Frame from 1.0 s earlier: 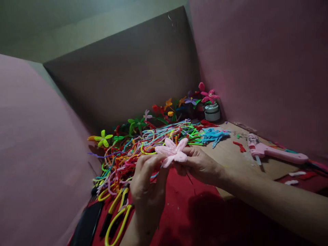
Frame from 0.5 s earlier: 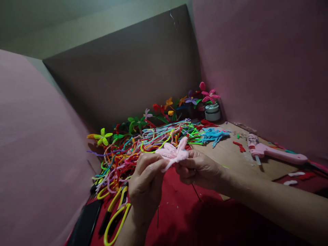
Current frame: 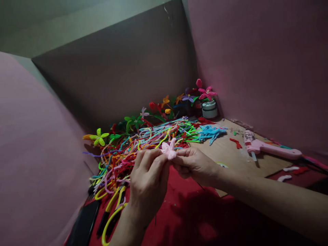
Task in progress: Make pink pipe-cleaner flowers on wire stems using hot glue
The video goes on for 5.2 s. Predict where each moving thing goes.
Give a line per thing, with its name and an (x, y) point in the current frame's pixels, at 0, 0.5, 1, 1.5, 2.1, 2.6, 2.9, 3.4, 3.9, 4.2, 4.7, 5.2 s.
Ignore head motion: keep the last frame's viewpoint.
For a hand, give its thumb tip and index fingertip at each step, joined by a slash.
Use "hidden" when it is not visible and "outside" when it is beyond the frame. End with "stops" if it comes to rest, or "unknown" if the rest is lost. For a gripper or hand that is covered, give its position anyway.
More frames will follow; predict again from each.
pink pipe-cleaner flower on wire stem: (170, 150) (168, 151) (173, 149) (176, 148) (176, 146) (182, 149) (179, 147) (177, 137) (177, 142) (178, 142) (177, 145) (156, 143)
small yellowish tape roll: (222, 165) (222, 165) (222, 165) (222, 165) (222, 165) (222, 165) (222, 165) (222, 165) (222, 165) (222, 165) (221, 169) (220, 172)
left hand: (167, 162)/(171, 160) (167, 164)/(171, 160) (150, 167)/(146, 159) (177, 158)/(176, 154) (179, 163)/(180, 149) (179, 156)/(186, 142) (166, 150)/(168, 137) (165, 149)/(165, 146) (179, 150)/(185, 160) (177, 149)/(186, 165) (178, 150)/(181, 165) (158, 147)/(160, 148)
right hand: (172, 157)/(179, 166) (174, 157)/(175, 169) (178, 152)/(174, 167) (179, 153)/(183, 164) (179, 151)/(182, 163) (181, 154)/(185, 165) (183, 150)/(187, 164) (178, 141)/(175, 144) (178, 147)/(175, 152) (179, 148)/(178, 156) (179, 153)/(169, 153) (215, 171)/(204, 165)

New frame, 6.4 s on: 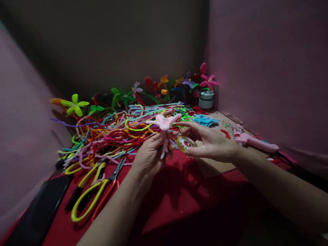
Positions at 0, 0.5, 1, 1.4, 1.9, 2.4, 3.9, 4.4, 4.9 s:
pink pipe-cleaner flower on wire stem: (165, 124) (161, 123) (168, 126) (161, 123) (167, 124) (166, 124) (163, 123) (164, 123) (173, 128)
small yellowish tape roll: (187, 145) (190, 146) (191, 149) (193, 149) (190, 164) (198, 159) (202, 157) hidden hidden
left hand: (167, 131)/(172, 130) (166, 131)/(169, 132) (171, 133)/(175, 136) (163, 132)/(168, 134) (169, 131)/(173, 140) (170, 132)/(173, 138) (167, 131)/(169, 137) (168, 131)/(173, 129) (176, 133)/(177, 140)
right hand: (185, 151)/(175, 126) (190, 150)/(178, 130) (191, 151)/(175, 134) (197, 148)/(181, 146) (184, 158)/(182, 156) (183, 151)/(182, 150) (181, 146)/(180, 146) (183, 134)/(185, 138) (176, 133)/(177, 144)

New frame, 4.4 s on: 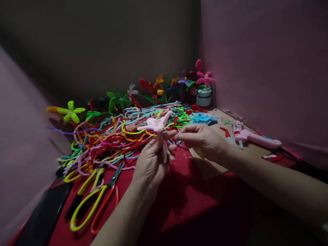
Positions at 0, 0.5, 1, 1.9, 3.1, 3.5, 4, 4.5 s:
pink pipe-cleaner flower on wire stem: (158, 126) (167, 130) (170, 131) (172, 132) (175, 130) (174, 132) (167, 130) (167, 130)
small yellowish tape roll: hidden hidden hidden (192, 160) (191, 157) (190, 159) (190, 156) (192, 154)
left hand: (163, 134)/(167, 132) (171, 136)/(173, 143) (174, 139)/(176, 148) (170, 139)/(174, 150) (177, 145)/(173, 135) (174, 145)/(177, 139) (168, 141)/(168, 142) (169, 140)/(168, 142)
right hand: (178, 136)/(180, 140) (170, 136)/(172, 147) (169, 136)/(174, 146) (174, 140)/(173, 141) (176, 138)/(177, 139) (174, 138)/(175, 140) (175, 149)/(175, 146) (175, 141)/(175, 140)

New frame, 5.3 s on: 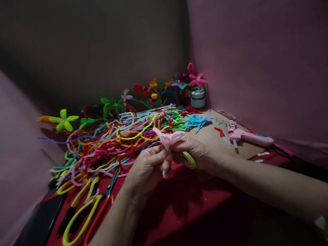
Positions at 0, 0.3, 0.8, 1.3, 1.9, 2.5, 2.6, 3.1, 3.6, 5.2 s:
pink pipe-cleaner flower on wire stem: (168, 140) (170, 139) (169, 135) (168, 134) (167, 135) (168, 135) (167, 135) (169, 137) (157, 130) (156, 133)
small yellowish tape roll: (189, 159) (188, 161) (184, 159) (185, 160) (184, 159) (186, 157) (187, 156) (186, 158) (174, 152) (170, 154)
left hand: (170, 150)/(171, 157) (171, 151)/(172, 160) (173, 149)/(172, 146) (168, 145)/(169, 145) (174, 148)/(172, 150) (172, 146)/(171, 149) (172, 146)/(170, 148) (172, 150)/(175, 154) (160, 143)/(161, 149) (157, 143)/(159, 147)
right hand: (170, 149)/(173, 152) (169, 148)/(172, 153) (171, 143)/(168, 140) (169, 142)/(170, 147) (170, 142)/(167, 143) (172, 143)/(173, 145) (172, 145)/(175, 146) (172, 145)/(175, 149) (159, 137)/(161, 139) (158, 140)/(157, 144)

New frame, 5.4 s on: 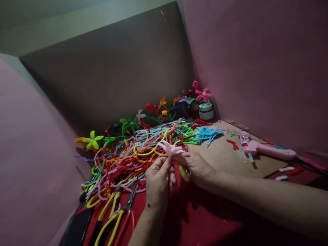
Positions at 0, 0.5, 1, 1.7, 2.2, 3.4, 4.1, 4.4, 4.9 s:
pink pipe-cleaner flower on wire stem: (171, 150) (173, 152) (174, 150) (175, 150) (177, 150) (174, 149) (174, 147) (174, 149) (177, 153)
small yellowish tape roll: (184, 172) (187, 174) (187, 170) (191, 169) (189, 169) (189, 165) (190, 165) (190, 167) (192, 170)
right hand: (174, 156)/(172, 163) (176, 161)/(176, 164) (176, 157)/(176, 162) (177, 159)/(178, 161) (177, 156)/(179, 160) (178, 159)/(176, 157) (179, 154)/(180, 159) (178, 157)/(175, 159) (179, 164)/(181, 169)

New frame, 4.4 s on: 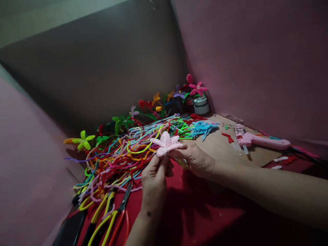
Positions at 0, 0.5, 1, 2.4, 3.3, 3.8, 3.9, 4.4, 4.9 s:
left hand: (170, 157)/(172, 161) (170, 161)/(171, 166) (170, 156)/(170, 168) (169, 156)/(170, 164) (169, 161)/(172, 160) (168, 156)/(170, 165) (168, 156)/(169, 164) (172, 160)/(175, 166) (167, 157)/(169, 166)
right hand: (170, 153)/(167, 156) (171, 160)/(173, 165) (170, 156)/(170, 157) (169, 157)/(172, 157) (171, 152)/(170, 155) (170, 156)/(168, 156) (169, 157)/(167, 156) (172, 157)/(175, 160) (169, 157)/(169, 158)

